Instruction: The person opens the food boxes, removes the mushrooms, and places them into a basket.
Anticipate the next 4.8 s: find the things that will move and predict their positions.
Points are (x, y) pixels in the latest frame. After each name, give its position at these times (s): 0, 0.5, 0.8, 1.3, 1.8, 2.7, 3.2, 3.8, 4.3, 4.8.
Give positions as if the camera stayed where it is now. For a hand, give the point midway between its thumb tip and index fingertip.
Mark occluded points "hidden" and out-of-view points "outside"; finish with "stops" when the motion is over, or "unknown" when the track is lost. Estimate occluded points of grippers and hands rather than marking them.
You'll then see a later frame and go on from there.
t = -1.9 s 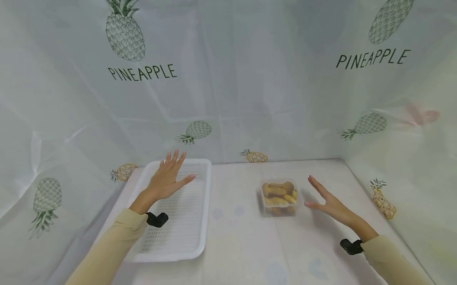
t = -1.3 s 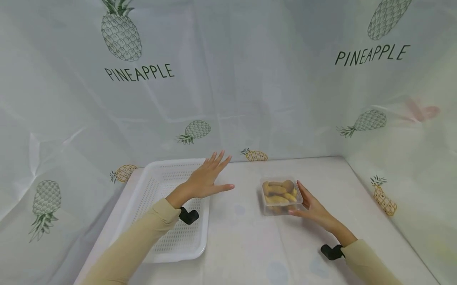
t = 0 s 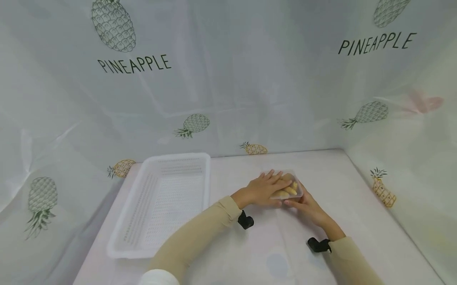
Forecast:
clear plastic box lid: (282, 184) (282, 184) (282, 184) (282, 184) (282, 183) (281, 178) (277, 166) (273, 157) stops

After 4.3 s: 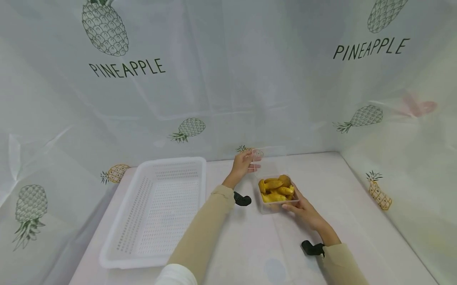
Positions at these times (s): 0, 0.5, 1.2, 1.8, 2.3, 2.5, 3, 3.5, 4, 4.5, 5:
clear plastic box lid: (267, 159) (266, 162) (267, 166) (267, 170) stops
left hand: (256, 153) (254, 159) (254, 162) (255, 146) (279, 176) (283, 184) (283, 188) (282, 187) (281, 183) (280, 180) (278, 174)

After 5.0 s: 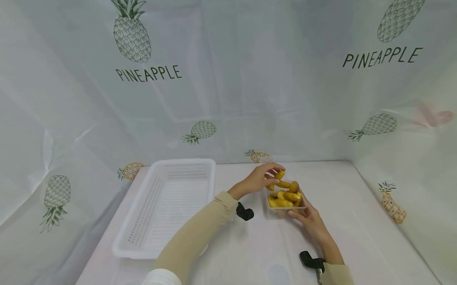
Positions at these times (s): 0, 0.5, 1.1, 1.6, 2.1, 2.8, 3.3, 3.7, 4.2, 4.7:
yellow mushroom: (276, 178) (265, 170) (220, 156) (195, 170) (185, 188) (181, 189) (182, 181) stops
left hand: (285, 177) (271, 165) (222, 149) (197, 163) (189, 182) (187, 173) (222, 163) (267, 172) (299, 191) (303, 200)

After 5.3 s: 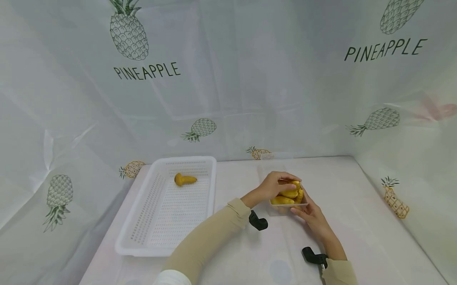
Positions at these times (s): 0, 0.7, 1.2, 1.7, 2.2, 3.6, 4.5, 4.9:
yellow mushroom: (292, 189) (285, 176) (253, 162) (219, 162) (195, 167) (194, 185) stops
left hand: (302, 186) (291, 169) (256, 153) (219, 153) (194, 159) (191, 171) (259, 173) (287, 188)

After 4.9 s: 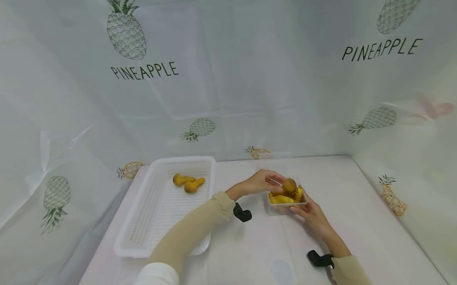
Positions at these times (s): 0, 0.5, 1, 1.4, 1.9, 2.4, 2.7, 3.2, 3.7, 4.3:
yellow mushroom: (282, 199) (282, 199) (284, 200) (285, 198) (285, 194) (284, 188) (282, 185) (267, 171) (231, 163) (194, 173)
left hand: (286, 188) (294, 199) (293, 204) (295, 202) (295, 197) (295, 187) (293, 181) (276, 165) (238, 154) (198, 166)

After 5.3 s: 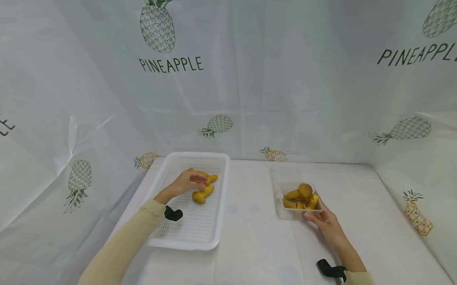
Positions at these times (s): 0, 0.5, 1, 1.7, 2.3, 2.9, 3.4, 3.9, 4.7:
yellow mushroom with brown cap: (300, 192) (300, 192) (300, 192) (300, 192) (302, 191) (302, 192) (302, 192) (301, 184) (287, 171)
left hand: (206, 184) (224, 168) (260, 168) (302, 184) (313, 188) (315, 193) (313, 190) (311, 181) (297, 166)

